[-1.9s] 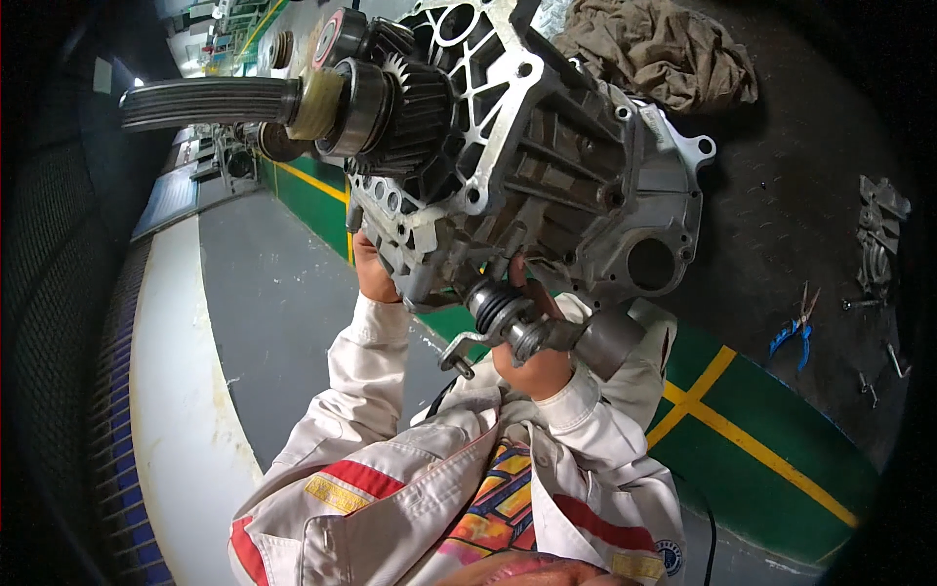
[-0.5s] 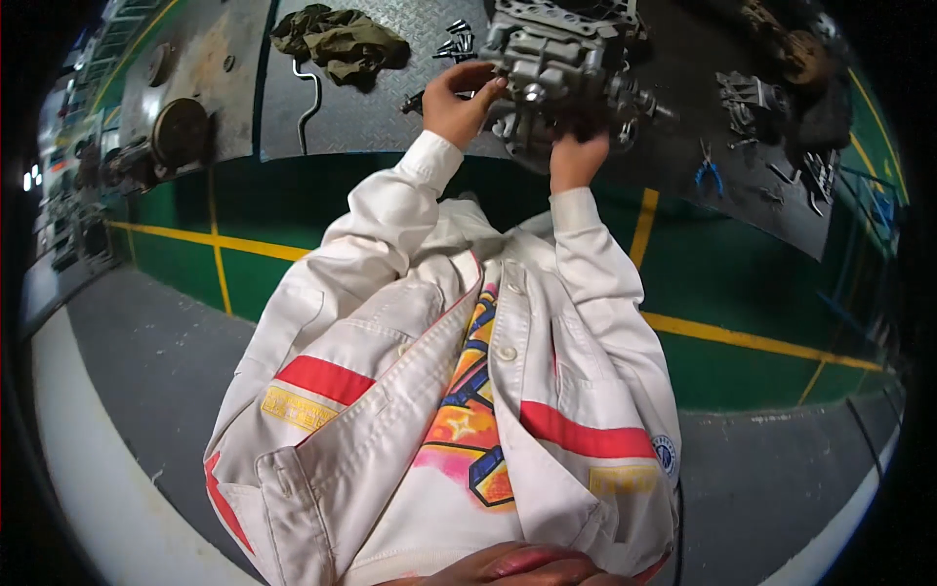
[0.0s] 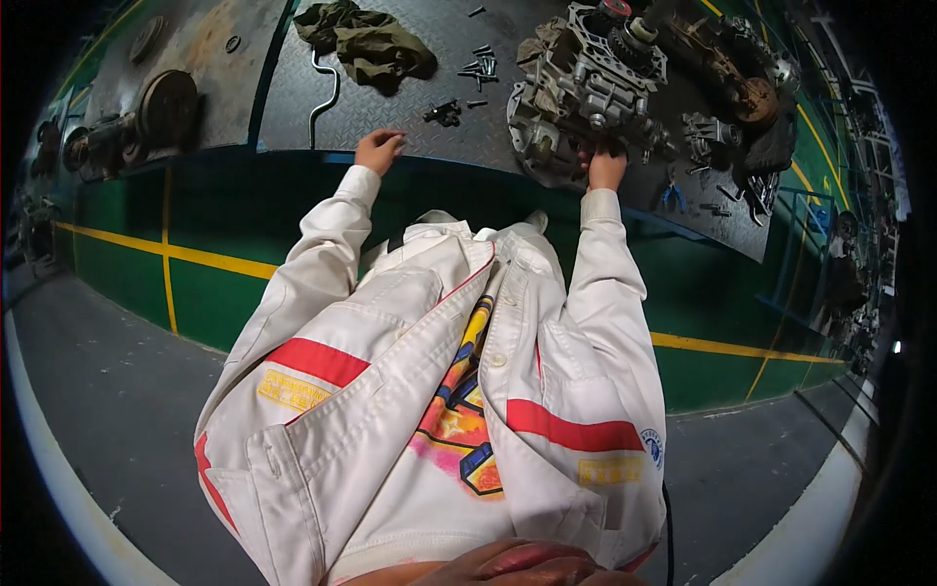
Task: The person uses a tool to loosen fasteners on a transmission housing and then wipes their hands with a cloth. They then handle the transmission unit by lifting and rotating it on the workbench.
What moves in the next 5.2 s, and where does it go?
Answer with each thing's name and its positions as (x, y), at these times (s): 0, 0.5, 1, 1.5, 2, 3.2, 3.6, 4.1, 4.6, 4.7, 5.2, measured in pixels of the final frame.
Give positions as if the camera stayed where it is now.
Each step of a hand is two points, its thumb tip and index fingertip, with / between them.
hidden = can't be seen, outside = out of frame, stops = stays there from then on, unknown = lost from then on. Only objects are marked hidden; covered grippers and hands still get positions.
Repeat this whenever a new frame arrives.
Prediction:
silver crank speed wrench: (335, 86) (335, 86) (335, 86) (335, 86) (335, 86) (305, 75) (270, 91) (448, 150) (492, 211) (477, 224) (482, 233)
left hand: (398, 137)/(402, 134) (335, 160)/(332, 164) (315, 134)/(300, 137) (504, 112)/(499, 110) (526, 96)/(529, 106) (314, 126)/(309, 123) (305, 173)/(305, 175) (372, 299)/(375, 290) (430, 304)/(429, 304) (433, 298)/(433, 299) (455, 287)/(456, 289)
right hand: (600, 133)/(595, 132) (619, 136)/(612, 133) (613, 143)/(608, 143) (620, 146)/(605, 142) (588, 136)/(582, 139) (467, 205)/(467, 202) (397, 128)/(397, 130) (478, 98)/(459, 117) (506, 112)/(484, 131) (509, 112)/(489, 131) (517, 99)/(500, 121)

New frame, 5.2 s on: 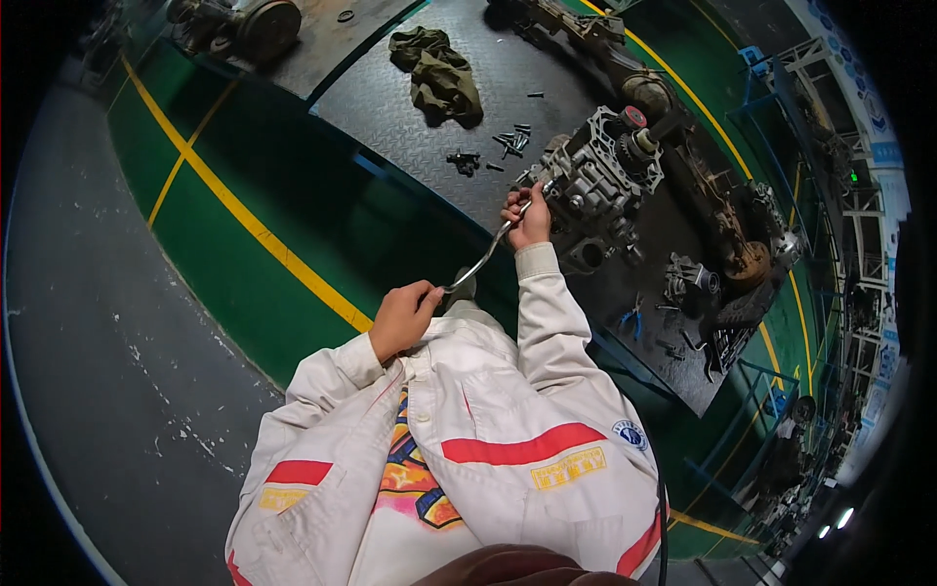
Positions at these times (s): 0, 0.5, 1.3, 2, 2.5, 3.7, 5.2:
silver crank speed wrench: (492, 246) (499, 246) (502, 264) (469, 249) (455, 230) (460, 252) (467, 245)
left hand: (439, 292)/(436, 298) (445, 288)/(442, 296) (442, 281)/(436, 287) (436, 277)/(440, 304) (446, 298)/(441, 305) (426, 308)/(426, 298) (428, 287)/(422, 274)
right hand: (543, 182)/(523, 192) (540, 186)/(518, 196) (511, 227)/(501, 247) (477, 205)/(469, 213) (460, 198)/(464, 204) (447, 221)/(458, 237) (460, 214)/(477, 234)

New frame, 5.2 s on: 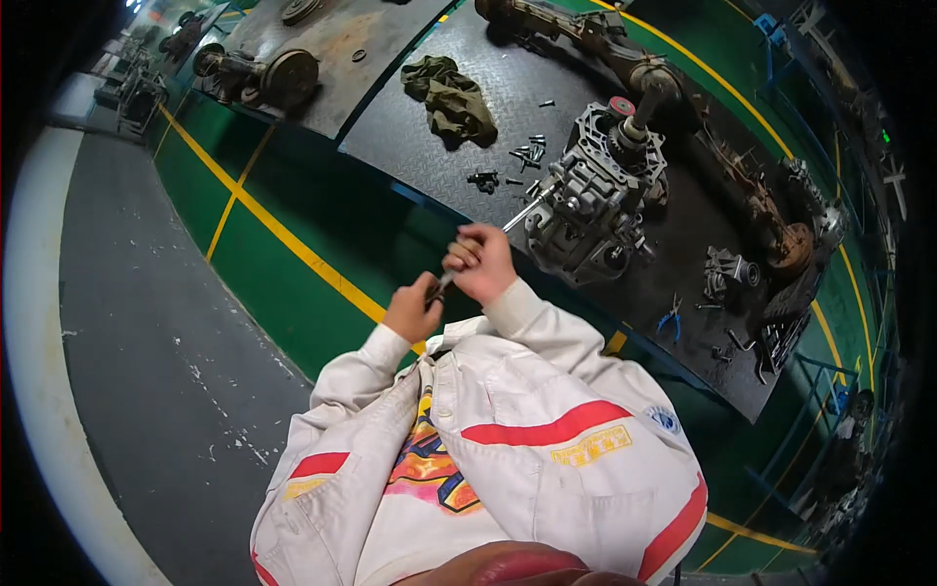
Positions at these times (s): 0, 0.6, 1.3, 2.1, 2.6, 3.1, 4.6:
silver crank speed wrench: (468, 256) (461, 249) (489, 281) (545, 310) (513, 299) (535, 314) (570, 326)
left hand: (440, 299)/(434, 287) (438, 303)/(430, 290) (430, 307)/(427, 306) (475, 325)/(475, 324) (506, 361)/(508, 372) (514, 372)/(498, 369) (501, 355)/(497, 348)
right hand: (462, 229)/(482, 246) (454, 236)/(475, 251) (504, 251)/(492, 277) (563, 284)/(555, 308) (516, 267)/(521, 290) (551, 285)/(543, 311) (581, 296)/(575, 326)

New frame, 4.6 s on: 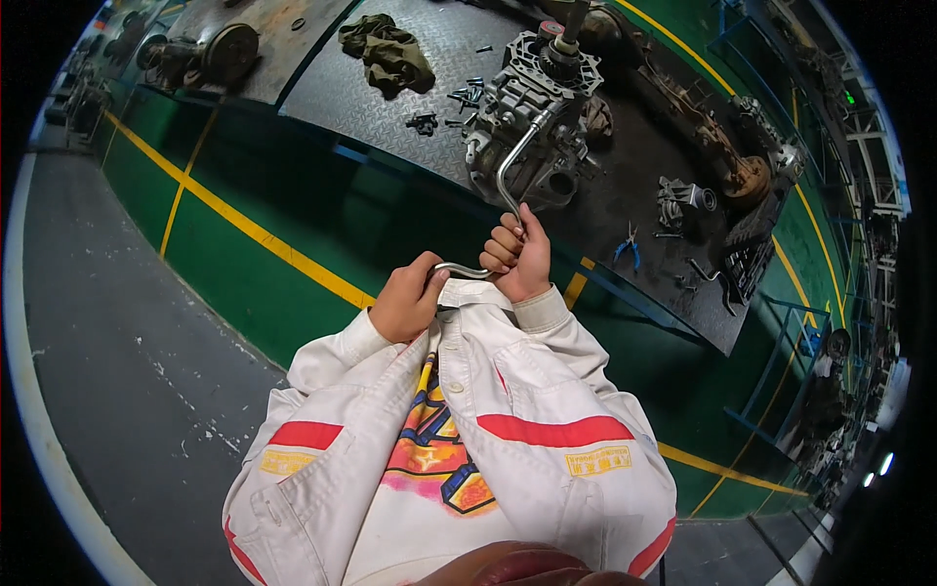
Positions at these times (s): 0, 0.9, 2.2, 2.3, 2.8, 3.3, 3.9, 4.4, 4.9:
silver crank speed wrench: (515, 236) (500, 228) (477, 223) (487, 225) (464, 214) (449, 187) (457, 193) (490, 216) (498, 236)
left hand: (445, 274)/(441, 269) (436, 275)/(434, 267) (437, 273)/(434, 274) (423, 268)/(416, 261) (432, 271)/(434, 271) (469, 296)/(469, 293) (445, 281)/(443, 277) (430, 271)/(424, 258) (428, 265)/(405, 240)
right hand: (524, 206)/(521, 236) (515, 198)/(507, 229) (468, 194)/(480, 217) (484, 198)/(498, 225) (450, 187)/(468, 206) (452, 154)/(463, 181) (455, 160)/(474, 182) (493, 187)/(503, 208) (486, 213)/(505, 231)

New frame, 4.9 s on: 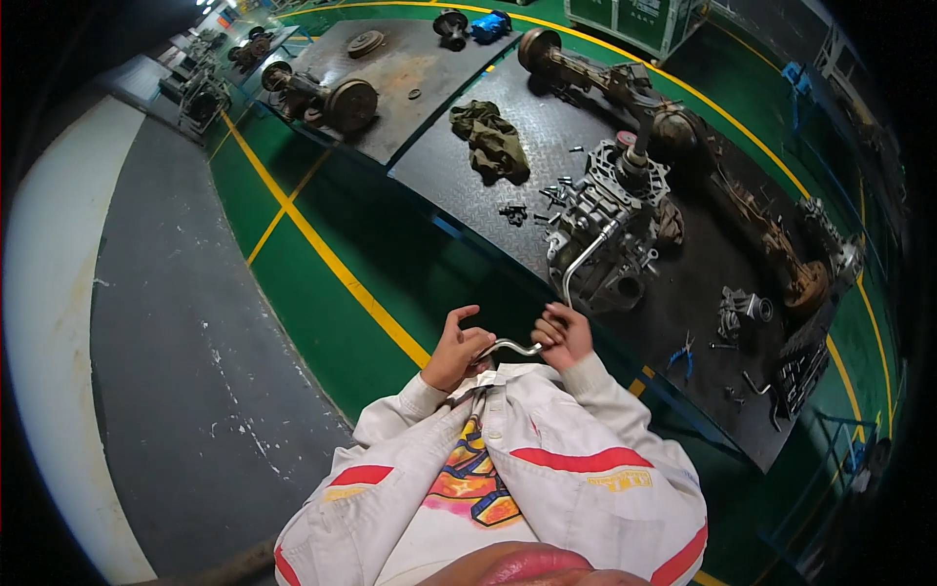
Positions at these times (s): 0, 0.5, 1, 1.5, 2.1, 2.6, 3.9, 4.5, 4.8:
silver crank speed wrench: (558, 324) (522, 302) (527, 294) (503, 262) (494, 235) (491, 242) (483, 257) (490, 260) (505, 252)
left hand: (492, 336)/(479, 311) (490, 339)/(476, 314) (498, 357)/(494, 346) (469, 323)/(473, 323) (462, 290)/(470, 294) (453, 280)/(466, 287) (456, 282)/(453, 282) (463, 291)/(453, 294) (463, 299)/(450, 302)
right hand: (553, 302)/(565, 321) (517, 275)/(514, 281) (531, 305)/(527, 297) (493, 274)/(495, 270) (489, 234)/(489, 232) (486, 252)/(494, 252) (486, 258)/(497, 255) (488, 264)/(495, 264) (495, 260)/(501, 255)

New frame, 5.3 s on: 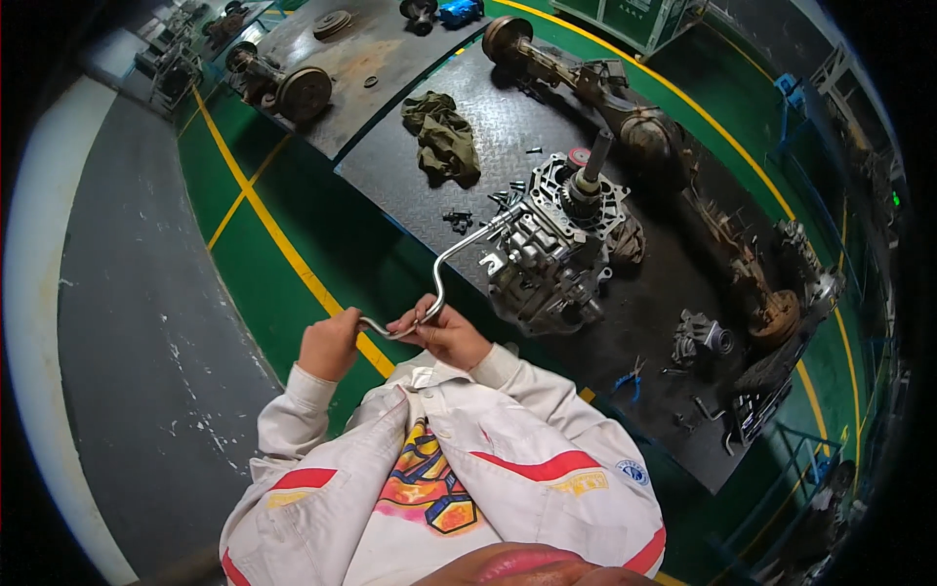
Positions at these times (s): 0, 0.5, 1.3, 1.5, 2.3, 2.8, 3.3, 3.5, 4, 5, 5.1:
silver crank speed wrench: (436, 302) (415, 286) (410, 265) (407, 245) (422, 167) (442, 161) (430, 159) stops
left hand: (362, 325)/(356, 324) (355, 301)/(349, 296) (361, 271)/(354, 275) (351, 254)/(346, 269) (406, 174)/(401, 189) (430, 204)/(421, 201) (497, 223)/(496, 204) (509, 226)/(495, 220) (506, 217)/(503, 231) (524, 226)/(514, 244) (523, 232)/(514, 247)
right hand: (413, 324)/(419, 313) (414, 298)/(414, 294) (414, 277)/(415, 275) (440, 273)/(438, 265) (531, 271)/(574, 270) (530, 279)/(571, 287) (543, 263)/(569, 281) (546, 266)/(560, 284) (543, 262)/(544, 280) (570, 276)/(555, 287) (569, 274)/(553, 284)

